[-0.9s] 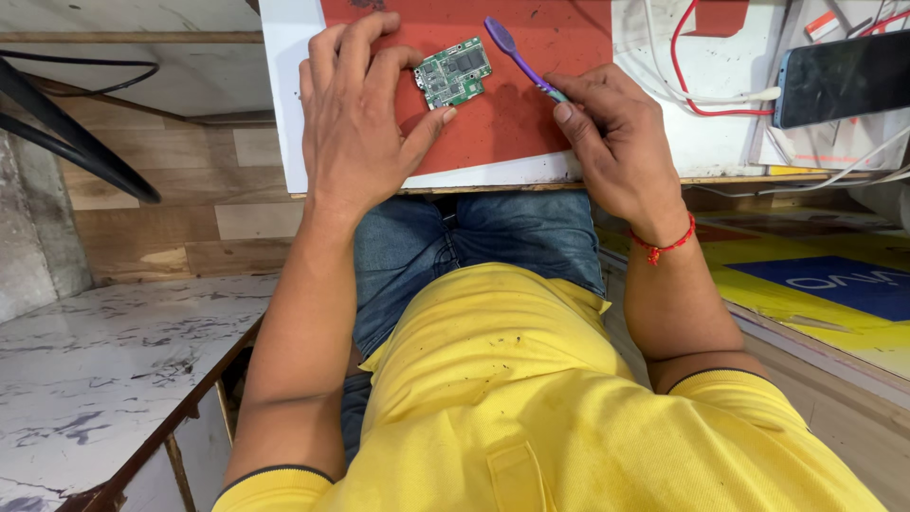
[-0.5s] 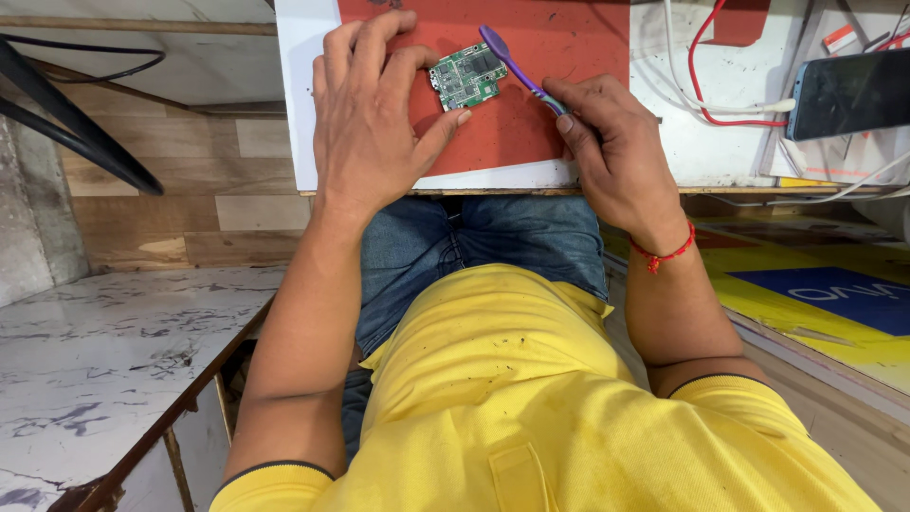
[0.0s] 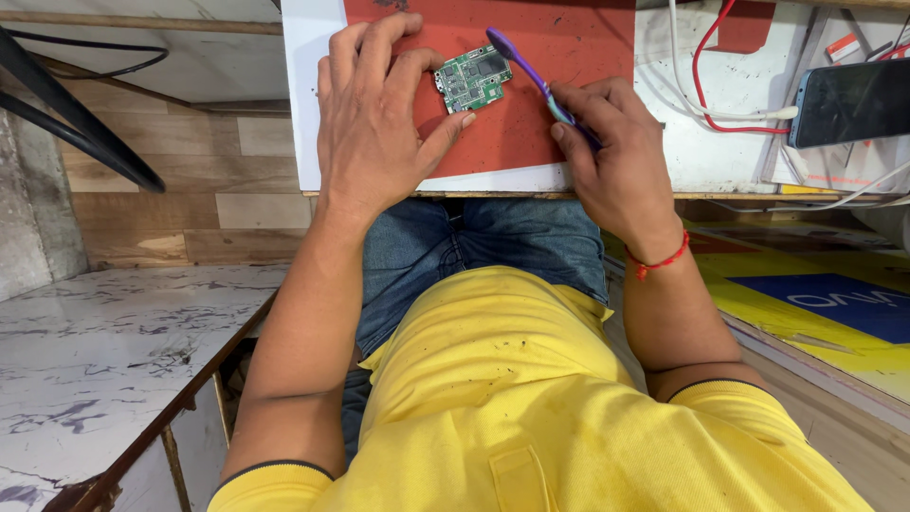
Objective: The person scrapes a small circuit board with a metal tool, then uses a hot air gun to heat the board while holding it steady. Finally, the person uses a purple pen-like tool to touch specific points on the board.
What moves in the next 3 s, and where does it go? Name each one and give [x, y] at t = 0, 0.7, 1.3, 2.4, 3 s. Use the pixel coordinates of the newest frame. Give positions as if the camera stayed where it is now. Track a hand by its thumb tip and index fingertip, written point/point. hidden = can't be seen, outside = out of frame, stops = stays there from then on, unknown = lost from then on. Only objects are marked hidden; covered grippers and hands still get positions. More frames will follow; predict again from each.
purple toothbrush: [540, 84] [505, 85] [493, 116] [511, 86] [500, 117]
left hand: [469, 123]/[436, 69] [463, 121]/[430, 74] [455, 117]/[421, 74] [454, 121]/[421, 77] [452, 122]/[418, 85]
right hand: [560, 128]/[553, 86] [535, 138]/[509, 91] [549, 141]/[509, 95] [537, 142]/[498, 92] [524, 140]/[488, 92]

